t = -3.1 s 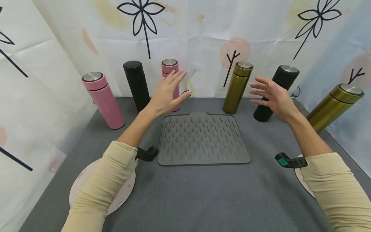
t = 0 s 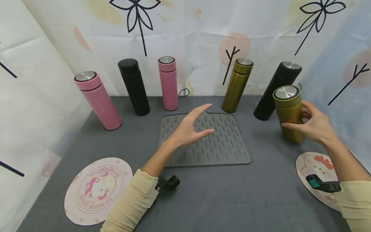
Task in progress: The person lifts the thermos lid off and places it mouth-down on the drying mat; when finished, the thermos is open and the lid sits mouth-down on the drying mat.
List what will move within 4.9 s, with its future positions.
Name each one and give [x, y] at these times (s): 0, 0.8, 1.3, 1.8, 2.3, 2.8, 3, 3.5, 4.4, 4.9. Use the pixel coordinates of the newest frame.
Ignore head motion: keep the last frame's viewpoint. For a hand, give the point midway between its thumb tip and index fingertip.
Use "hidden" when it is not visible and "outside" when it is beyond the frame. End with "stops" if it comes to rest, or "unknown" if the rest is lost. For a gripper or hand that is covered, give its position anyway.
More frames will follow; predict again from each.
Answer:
gold thermos body: [291, 122] [255, 130] [243, 135] [243, 133] [241, 133] [240, 137] [238, 136] [236, 137] [234, 134] [235, 130]
gold thermos lid with steel top: [287, 96] [233, 120] [218, 132] [217, 129] [216, 128] [214, 133] [213, 131] [212, 131] [210, 129] [211, 127]
left hand: [212, 118] [217, 123] [223, 134] [222, 131] [220, 128] [216, 135] [216, 130] [215, 133] [213, 132] [214, 129]
right hand: [291, 111] [251, 129] [238, 136] [237, 135] [235, 135] [234, 137] [233, 137] [232, 139] [230, 136] [231, 133]

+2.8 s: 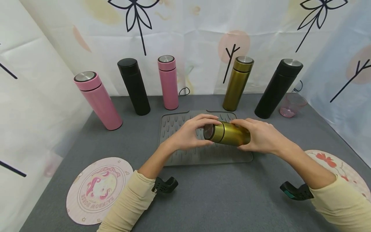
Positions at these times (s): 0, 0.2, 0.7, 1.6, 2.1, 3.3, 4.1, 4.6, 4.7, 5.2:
gold thermos lid with steel top: [213, 131] [213, 130] [213, 131] [210, 129] [212, 127] [211, 130] [211, 132] [210, 126] stops
left hand: [216, 134] [216, 128] [215, 132] [213, 131] [214, 128] [212, 131] [211, 133] [211, 127] stops

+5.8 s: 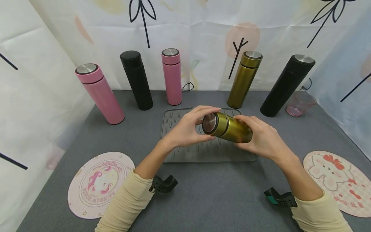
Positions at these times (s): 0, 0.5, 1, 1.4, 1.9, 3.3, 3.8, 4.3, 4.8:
gold thermos body: [241, 131] [240, 128] [240, 127] [240, 124] [245, 117] [297, 104] [322, 104] [333, 112] [346, 117]
gold thermos lid with steel top: [214, 124] [214, 120] [214, 118] [211, 114] [205, 111] [184, 116] stops
left hand: [216, 125] [217, 120] [216, 116] [210, 111] [202, 108] [184, 113] [182, 115] unknown
right hand: [236, 132] [236, 131] [236, 129] [240, 126] [247, 121] [298, 100] [325, 99] [339, 105] [353, 112]

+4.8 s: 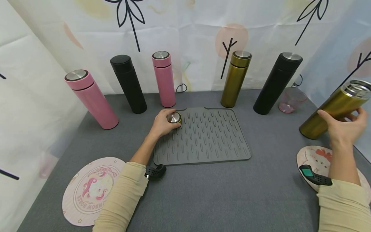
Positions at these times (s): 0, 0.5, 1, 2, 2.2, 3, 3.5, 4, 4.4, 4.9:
black thermos body: [274, 89] [274, 89] [274, 89] [274, 89] [274, 89] [274, 89] [274, 89] [273, 89] [272, 91] [262, 97]
black thermos lid with steel top: [289, 61] [289, 61] [289, 61] [289, 61] [289, 61] [289, 61] [289, 61] [289, 61] [286, 66] [260, 77]
left hand: [177, 117] [177, 117] [176, 116] [174, 114] [176, 111] [189, 109] [199, 116] [201, 118] stops
right hand: [341, 106] [349, 106] [351, 105] [360, 104] [366, 102] [301, 95] [285, 84] [278, 82] [274, 85] [262, 92]

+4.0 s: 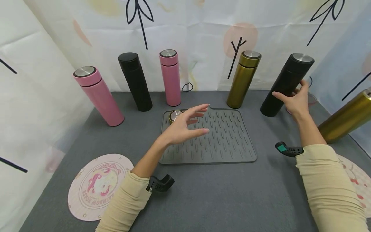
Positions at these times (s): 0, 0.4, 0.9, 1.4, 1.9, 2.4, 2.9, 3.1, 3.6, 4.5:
black thermos body: [283, 91] [282, 93] [271, 99] [258, 107] [244, 119] [244, 122] stops
black thermos lid with steel top: [300, 63] [296, 68] [270, 78] [238, 99] [217, 117] [213, 123] [213, 122] stops
left hand: [207, 118] [207, 118] [209, 118] [212, 119] [218, 119] [219, 125] [218, 125] [218, 125] [218, 124] [215, 121]
right hand: [287, 83] [283, 86] [271, 93] [255, 106] [241, 118] [239, 122] stops

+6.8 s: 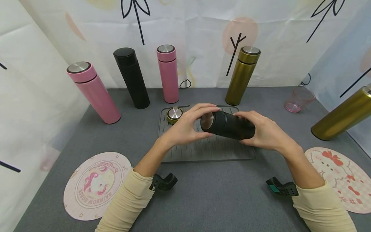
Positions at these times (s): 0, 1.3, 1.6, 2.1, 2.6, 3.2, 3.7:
black thermos body: [240, 128] [241, 128] [241, 128] [241, 129] [241, 123] [252, 109] [260, 102]
black thermos lid with steel top: [212, 122] [212, 123] [213, 122] [212, 125] [211, 115] [206, 113] [205, 118]
left hand: [215, 123] [215, 125] [216, 123] [214, 127] [211, 114] [208, 112] [208, 117]
right hand: [238, 129] [240, 130] [240, 131] [240, 131] [244, 126] [254, 112] [262, 102]

